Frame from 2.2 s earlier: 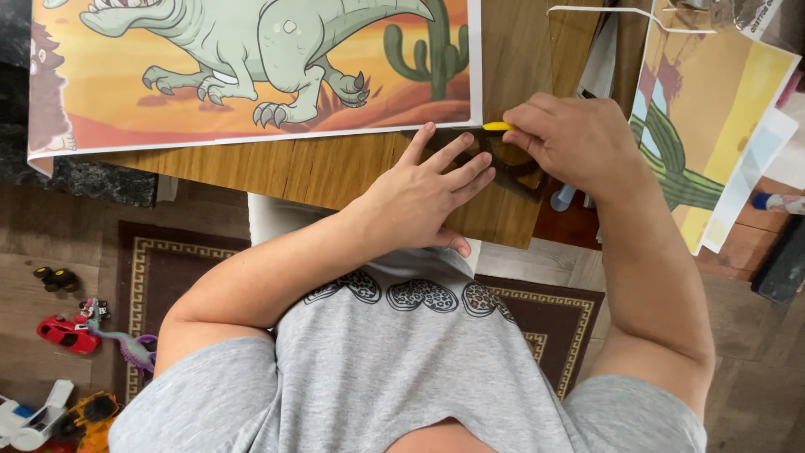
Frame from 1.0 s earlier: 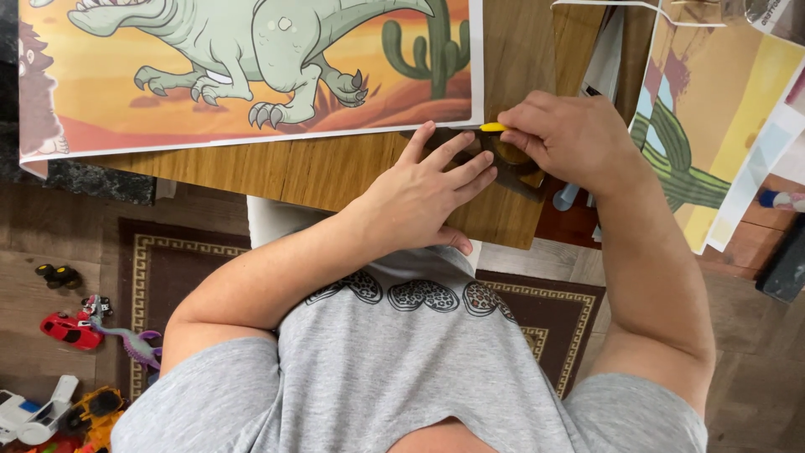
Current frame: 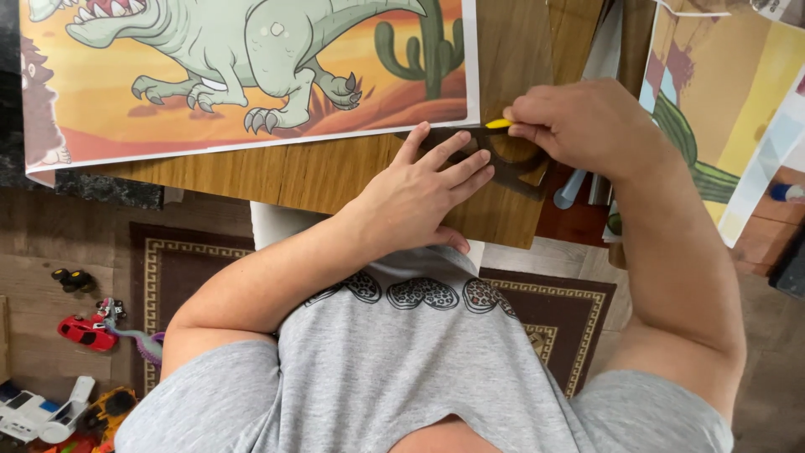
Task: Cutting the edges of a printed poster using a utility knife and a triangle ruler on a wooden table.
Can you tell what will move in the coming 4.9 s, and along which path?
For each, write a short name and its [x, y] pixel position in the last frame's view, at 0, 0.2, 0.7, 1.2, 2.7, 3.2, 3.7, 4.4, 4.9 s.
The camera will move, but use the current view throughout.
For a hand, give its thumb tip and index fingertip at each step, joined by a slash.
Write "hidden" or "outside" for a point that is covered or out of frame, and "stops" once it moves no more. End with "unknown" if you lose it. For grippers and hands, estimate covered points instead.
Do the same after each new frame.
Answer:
yellow utility knife: [499, 123] [510, 123] [538, 119] [508, 78] [479, 132] [526, 124] [520, 129] [514, 134] [506, 126]
left hand: [469, 251]/[492, 168] [469, 251]/[491, 168] [469, 252]/[490, 169] [472, 239]/[488, 170] [444, 242]/[490, 186] [447, 245]/[491, 186] [447, 241]/[489, 185] [440, 240]/[485, 185] [440, 233]/[481, 176]
right hand: [514, 128]/[526, 125] [527, 127]/[533, 124] [556, 121]/[568, 124] [482, 96]/[513, 87] [480, 126]/[466, 126] [529, 124]/[542, 126] [525, 112]/[523, 125] [520, 127]/[520, 122] [518, 113]/[509, 110]

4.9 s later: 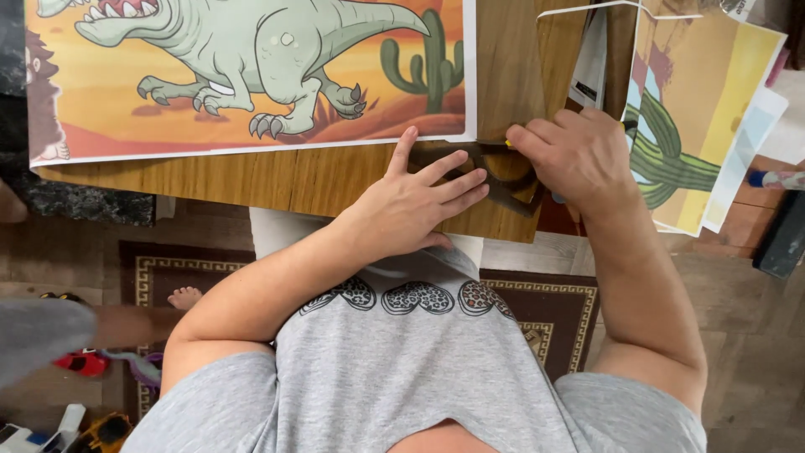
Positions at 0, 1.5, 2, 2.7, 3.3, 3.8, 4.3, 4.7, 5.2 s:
yellow utility knife: [509, 143] [481, 136] [495, 136] [498, 136] hidden hidden [502, 153] [502, 162] [493, 136]
right hand: [521, 132]/[512, 129] [487, 136]/[485, 129] [507, 132]/[504, 130] [508, 129]/[503, 130] [522, 122]/[507, 126] [535, 120]/[527, 128] [495, 146]/[484, 126] [487, 148]/[481, 140] [481, 142]/[482, 130]

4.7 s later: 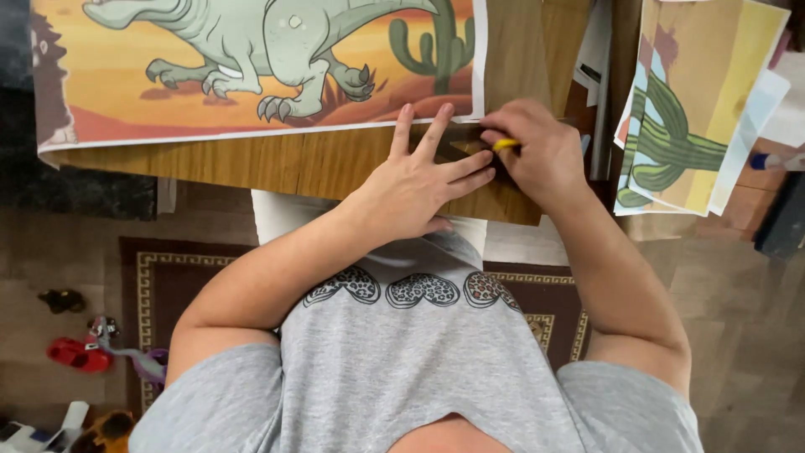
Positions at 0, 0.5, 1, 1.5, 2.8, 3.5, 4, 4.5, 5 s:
yellow utility knife: [506, 145] [496, 119] [490, 123] [483, 137] [508, 145] [539, 181] [551, 161] [559, 154] [551, 150]
dinosaur poster: [263, 59] [263, 59] [263, 59] [263, 59] [263, 59] [263, 59] [263, 59] [254, 20] [268, 18]
left hand: [450, 229]/[496, 171] [445, 226]/[492, 171] [445, 226]/[492, 171] [444, 227]/[483, 177] [484, 156]/[474, 126] [613, 115]/[656, 71] [309, 86]/[319, 14] [221, 199]/[208, 94] [219, 143]/[210, 91]
right hand: [490, 130]/[485, 122] [484, 125]/[485, 113] [484, 134]/[487, 116] [469, 151]/[479, 132] [494, 150]/[497, 138] [513, 193]/[537, 136] [527, 180]/[549, 114] [529, 168]/[560, 160] [510, 159]/[537, 96]

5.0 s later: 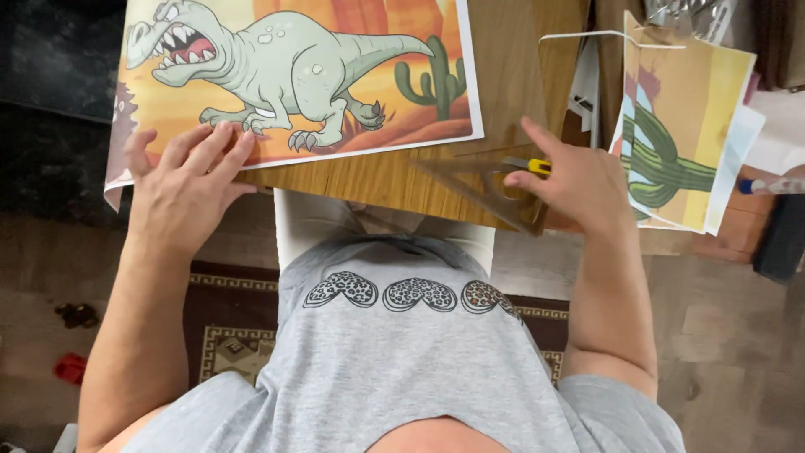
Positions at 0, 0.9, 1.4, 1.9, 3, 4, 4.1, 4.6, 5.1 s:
yellow utility knife: [538, 166] [521, 165] [536, 170] [547, 144] [488, 171] [471, 195] stops
dark transparent triangle ruler: [494, 184] [487, 186] [496, 199] [484, 151] [446, 109] [449, 119] stops
dinosaur poster: [293, 76] [300, 71] [296, 82] [289, 81] [278, 91] stops
left hand: [252, 177]/[246, 136] [272, 167]/[269, 129] [273, 175]/[270, 130] [272, 190]/[265, 133] [375, 158]/[364, 80] [441, 169]/[450, 56] stops
right hand: [502, 176]/[523, 120] [484, 181]/[515, 117] [500, 195]/[515, 130] [536, 149]/[546, 157] [469, 175]/[484, 154] [469, 178]/[470, 171] stops

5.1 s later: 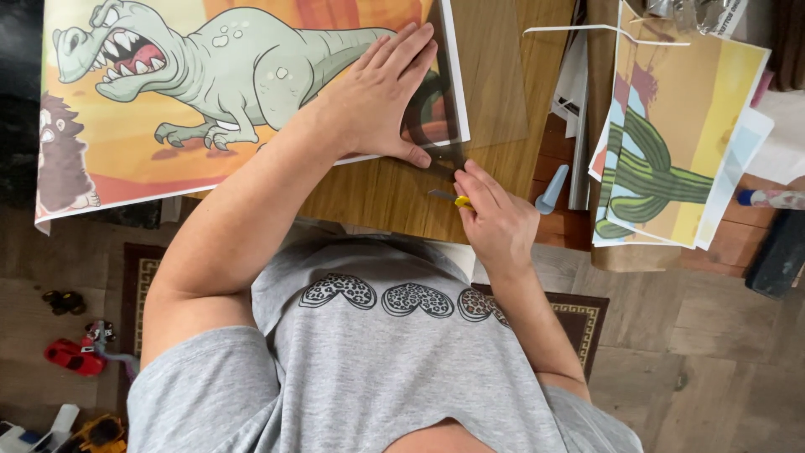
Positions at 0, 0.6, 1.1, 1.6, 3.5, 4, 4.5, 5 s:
yellow utility knife: [462, 200] [480, 201] [540, 123] [459, 19] [474, 171] [504, 55] [488, 20] [501, 66]
white paper border strip: [458, 82] [458, 82] [458, 82] [458, 82] [458, 82] [458, 82] [458, 68] [485, 4]
left hand: [426, 172]/[433, 46] [435, 181]/[441, 39] [438, 184]/[446, 51] [442, 185]/[447, 48] [444, 175]/[435, 76] [440, 180]/[439, 50] [435, 189]/[437, 55] [435, 191]/[439, 55]
right hand: [461, 182]/[458, 175] [475, 185]/[476, 174] [535, 150]/[551, 112] [469, 48]/[466, 4] [484, 206]/[480, 167] [465, 92]/[505, 48] [452, 59]/[471, 51] outside

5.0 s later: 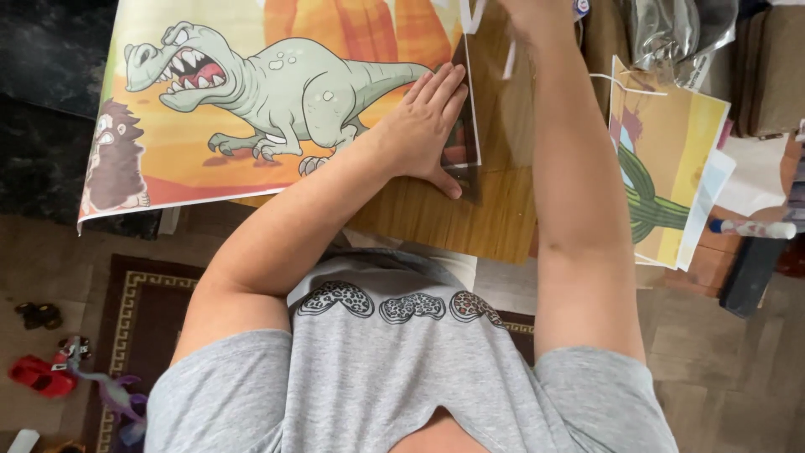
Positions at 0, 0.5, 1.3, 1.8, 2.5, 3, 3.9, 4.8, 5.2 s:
yellow utility knife: [522, 96] [533, 134] [518, 89] [512, 34] [508, 35] [508, 31] [452, 179] [429, 94] [458, 153]
dark transparent triangle ruler: [458, 141] [454, 136] [449, 143] [450, 140] [450, 138] [449, 137] [440, 116] [436, 43] [435, 50]
dinosaur poster: [287, 96] [287, 97] [277, 81] [276, 83] [278, 82] [279, 82] [276, 72] [280, 60] [277, 56]
white paper border strip: [509, 44] [492, 33] stops
left hand: [457, 203]/[467, 84] [449, 187]/[438, 78] [423, 217]/[424, 107] [430, 212]/[423, 106] [428, 211]/[423, 105] [429, 211]/[424, 106] outside outside [436, 1]/outside
right hand: outside [529, 147]/[526, 118] [504, 98]/[517, 55] [500, 41]/[509, 3] [497, 44]/[505, 3] [496, 42]/[503, 0] [437, 209]/[448, 145] [415, 117]/[434, 53] [439, 163]/[457, 118]

